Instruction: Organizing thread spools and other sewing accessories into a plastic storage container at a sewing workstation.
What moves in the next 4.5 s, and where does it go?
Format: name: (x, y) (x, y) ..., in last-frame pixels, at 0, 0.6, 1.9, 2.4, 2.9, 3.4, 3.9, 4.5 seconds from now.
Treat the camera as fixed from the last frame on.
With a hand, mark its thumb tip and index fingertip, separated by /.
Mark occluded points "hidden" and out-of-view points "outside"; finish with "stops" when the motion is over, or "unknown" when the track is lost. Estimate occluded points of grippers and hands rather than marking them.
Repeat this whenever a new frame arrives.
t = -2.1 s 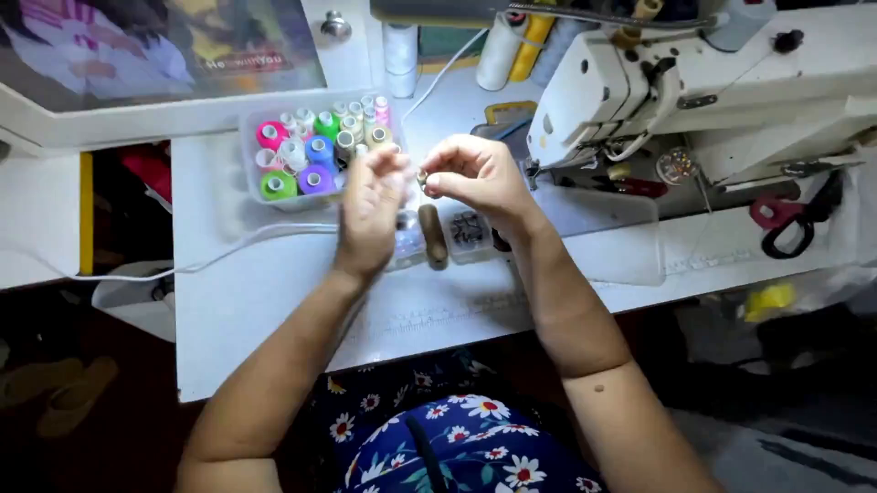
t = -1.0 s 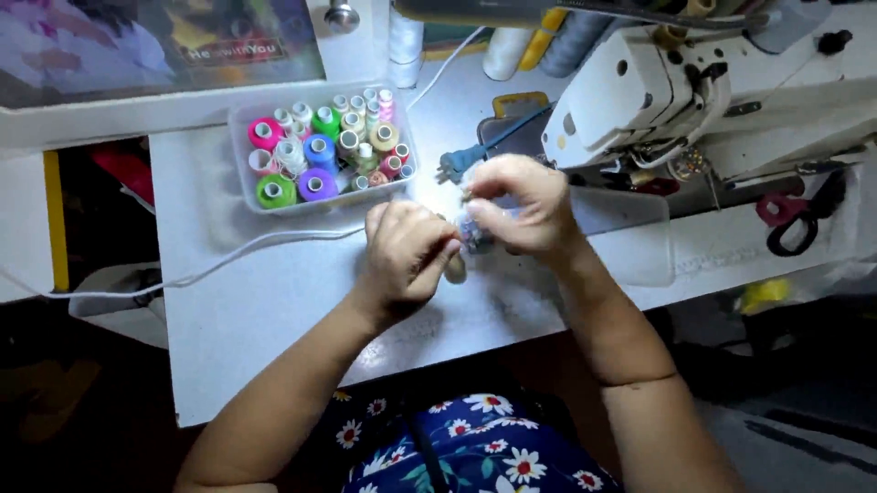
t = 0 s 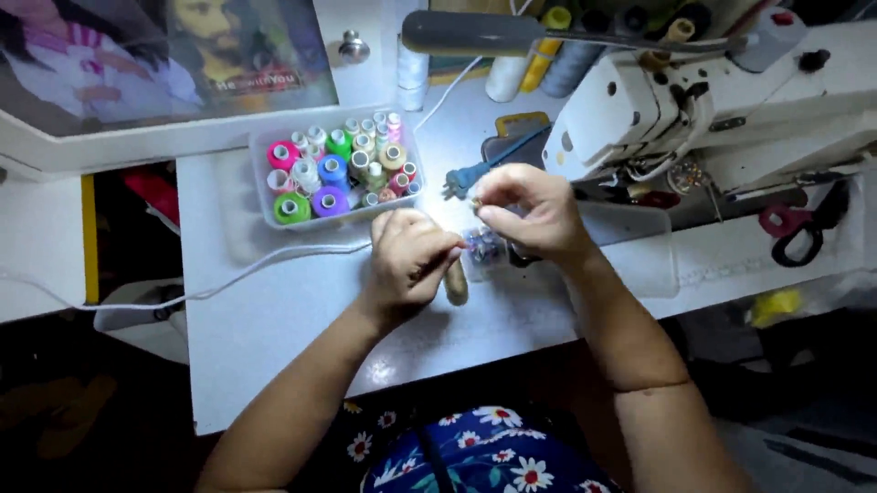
small metal bobbin: (476, 204) hidden (469, 238) (458, 243) (466, 239) (453, 231) (435, 217) (431, 211)
blue power plug with cord: (465, 179) (465, 179) (465, 179) (465, 179) (465, 179) (465, 179) (442, 119) (446, 122)
left hand: (463, 249)/(458, 251) (455, 246)/(451, 248) (458, 246)/(450, 245) (453, 240)/(447, 239) (450, 238)/(443, 237) (458, 237)/(454, 219) (438, 220)/(435, 206) (436, 221)/(429, 206)
right hand: (478, 206)/(474, 196) (470, 253)/(469, 241) (472, 238)/(468, 232) (461, 248)/(459, 243) (466, 243)/(463, 233) (454, 228)/(445, 219) (458, 173)/(444, 139) (445, 248)/(418, 215)

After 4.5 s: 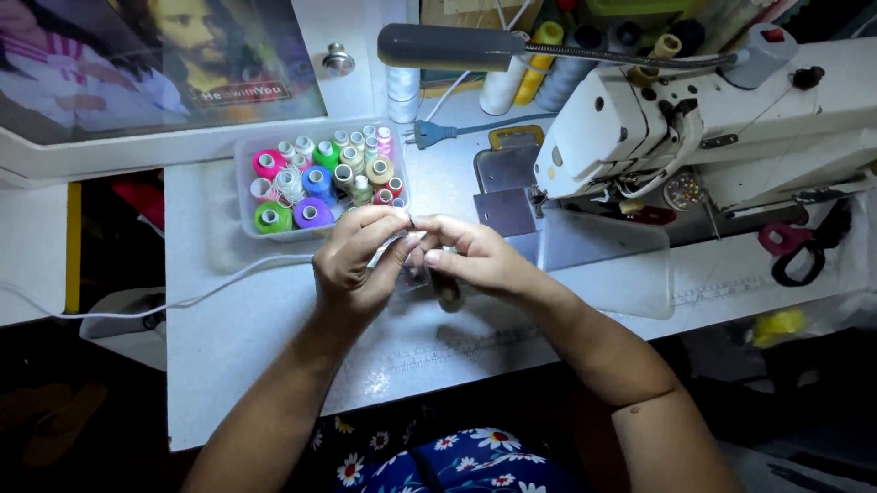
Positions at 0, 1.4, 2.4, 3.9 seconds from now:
small metal bobbin: (411, 223) (409, 232) (427, 242) (425, 250)
left hand: (417, 234)/(409, 218) (410, 237)/(411, 228) (424, 253)/(430, 250) (430, 257)/(433, 249)
right hand: (427, 261)/(402, 227) (434, 258)/(433, 268) (429, 266)/(432, 273) (432, 279)/(436, 275)

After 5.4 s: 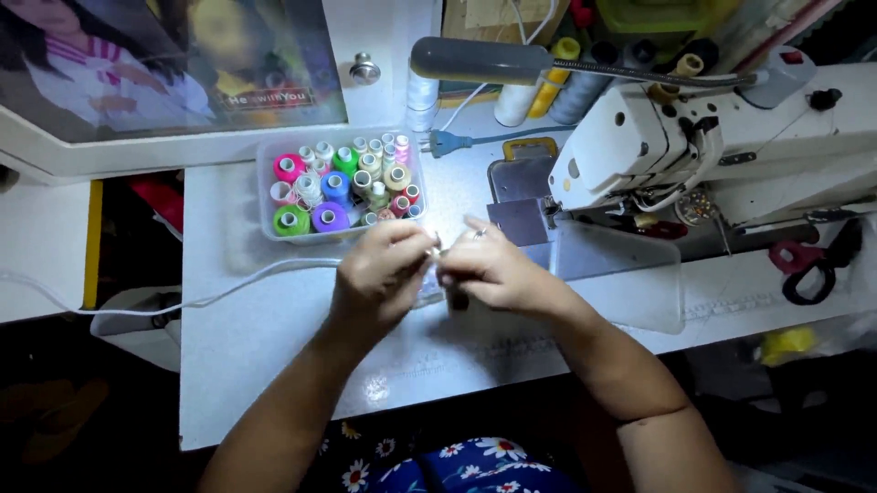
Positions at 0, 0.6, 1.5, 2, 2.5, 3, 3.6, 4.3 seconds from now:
small metal bobbin: (437, 244) (460, 271) (432, 238) (436, 252) (459, 275) (433, 240) (453, 268) (448, 263)
left hand: (435, 250)/(440, 245) (458, 270)/(465, 266) (435, 250)/(435, 239) (435, 257)/(440, 251) (460, 281)/(466, 273) (434, 249)/(437, 243) (454, 275)/(460, 267) (451, 269)/(455, 260)
right hand: (450, 285)/(441, 280) (465, 238)/(461, 243) (442, 286)/(444, 287) (452, 273)/(452, 275) (457, 247)/(456, 249) (440, 281)/(442, 284) (450, 248)/(451, 251) (452, 228)/(451, 229)

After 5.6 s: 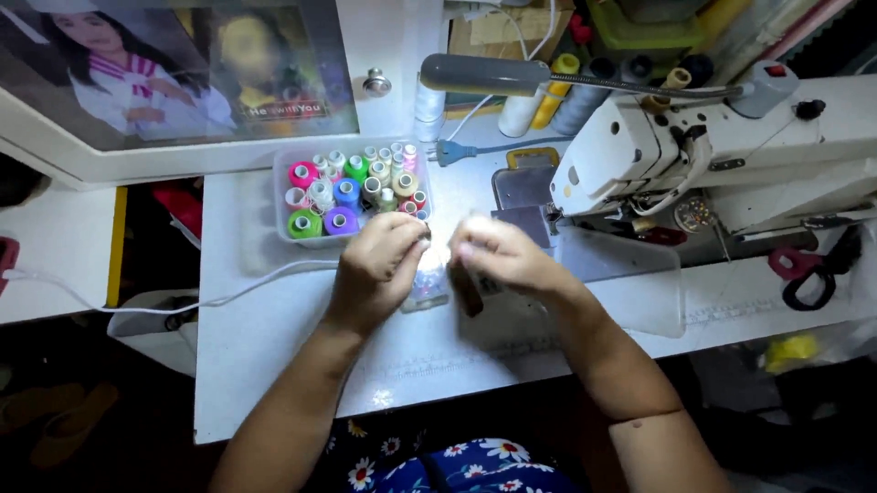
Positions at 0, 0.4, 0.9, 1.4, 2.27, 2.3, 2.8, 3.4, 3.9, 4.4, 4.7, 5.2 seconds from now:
small metal bobbin: (426, 236) (434, 245) (455, 264) (431, 233) (446, 247) (454, 252) (454, 259) (455, 258) (452, 255) (427, 227) (451, 250) (437, 241)
left hand: (424, 237)/(428, 232) (432, 251)/(438, 239) (457, 272)/(463, 261) (433, 241)/(435, 237) (451, 254)/(450, 249) (458, 260)/(458, 256) (457, 259)/(459, 256) (458, 263)/(461, 252) (458, 256)/(459, 250) (424, 231)/(428, 223) (453, 260)/(454, 248) (438, 249)/(442, 239)
right hand: (457, 250)/(457, 263) (458, 244)/(455, 256) (454, 238)/(455, 252) (445, 271)/(450, 276) (461, 238)/(462, 245) (463, 232)/(463, 241) (458, 247)/(460, 250) (467, 234)/(463, 239) (454, 257)/(460, 261) (461, 258)/(460, 279) (458, 260)/(445, 257) (464, 251)/(459, 256)

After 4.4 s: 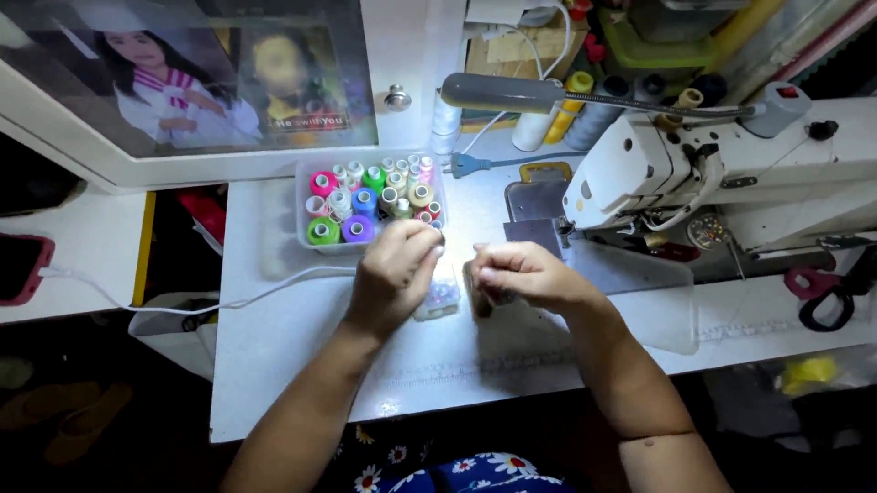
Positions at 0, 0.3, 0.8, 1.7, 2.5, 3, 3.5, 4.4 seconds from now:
small metal bobbin: (441, 241) (464, 265) (451, 256) (450, 252) (455, 258) (463, 268) (445, 244) (461, 264)
left hand: (438, 245)/(442, 238) (466, 275)/(468, 262) (451, 263)/(456, 253) (454, 263)/(457, 251) (456, 265)/(459, 257) (465, 273)/(468, 260) (448, 248)/(445, 239) (463, 270)/(466, 260)
right hand: (474, 272)/(473, 293) (471, 275)/(458, 271) (477, 266)/(472, 271) (463, 291)/(462, 288) (469, 273)/(470, 272) (470, 270)/(471, 264) (464, 265)/(464, 230) (489, 247)/(479, 256)

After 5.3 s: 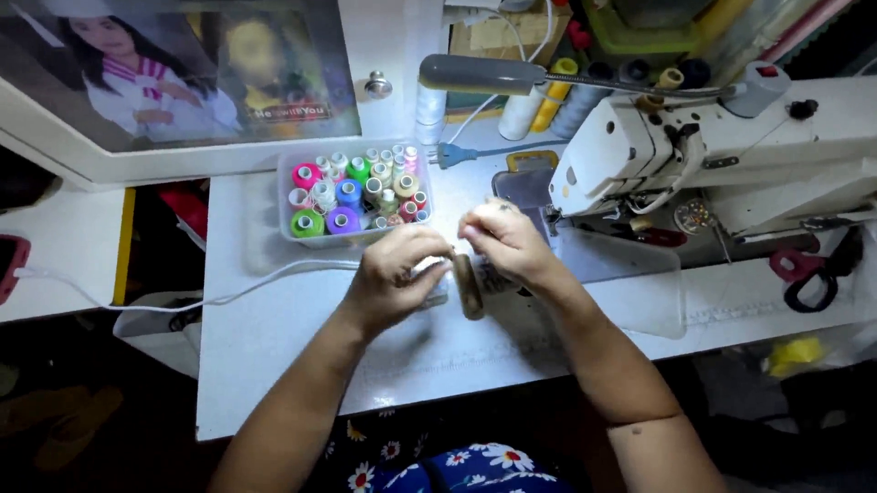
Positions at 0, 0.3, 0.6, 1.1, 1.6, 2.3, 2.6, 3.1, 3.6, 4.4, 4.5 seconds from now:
small metal bobbin: (452, 255) (438, 249) (423, 227) (449, 249) (427, 229) (425, 226) (430, 228) (447, 247) (472, 236) (463, 262) (468, 282)
left hand: (452, 259)/(455, 252) (436, 254)/(441, 246) (420, 231)/(422, 225) (446, 254)/(451, 243) (426, 234)/(420, 217) (426, 230)/(416, 215) (431, 234)/(425, 218) (451, 256)/(441, 228) (464, 265)/(468, 256) (462, 271)/(457, 276) (453, 259)/(448, 265)
right hand: (462, 230)/(460, 235) (461, 245)/(456, 249) (456, 263)/(446, 259) (466, 230)/(457, 237) (450, 298)/(442, 264) (458, 221)/(467, 191) (444, 251)/(443, 217) (450, 261)/(444, 250) (469, 242)/(472, 229) (465, 267)/(462, 263) (472, 282)/(466, 280)

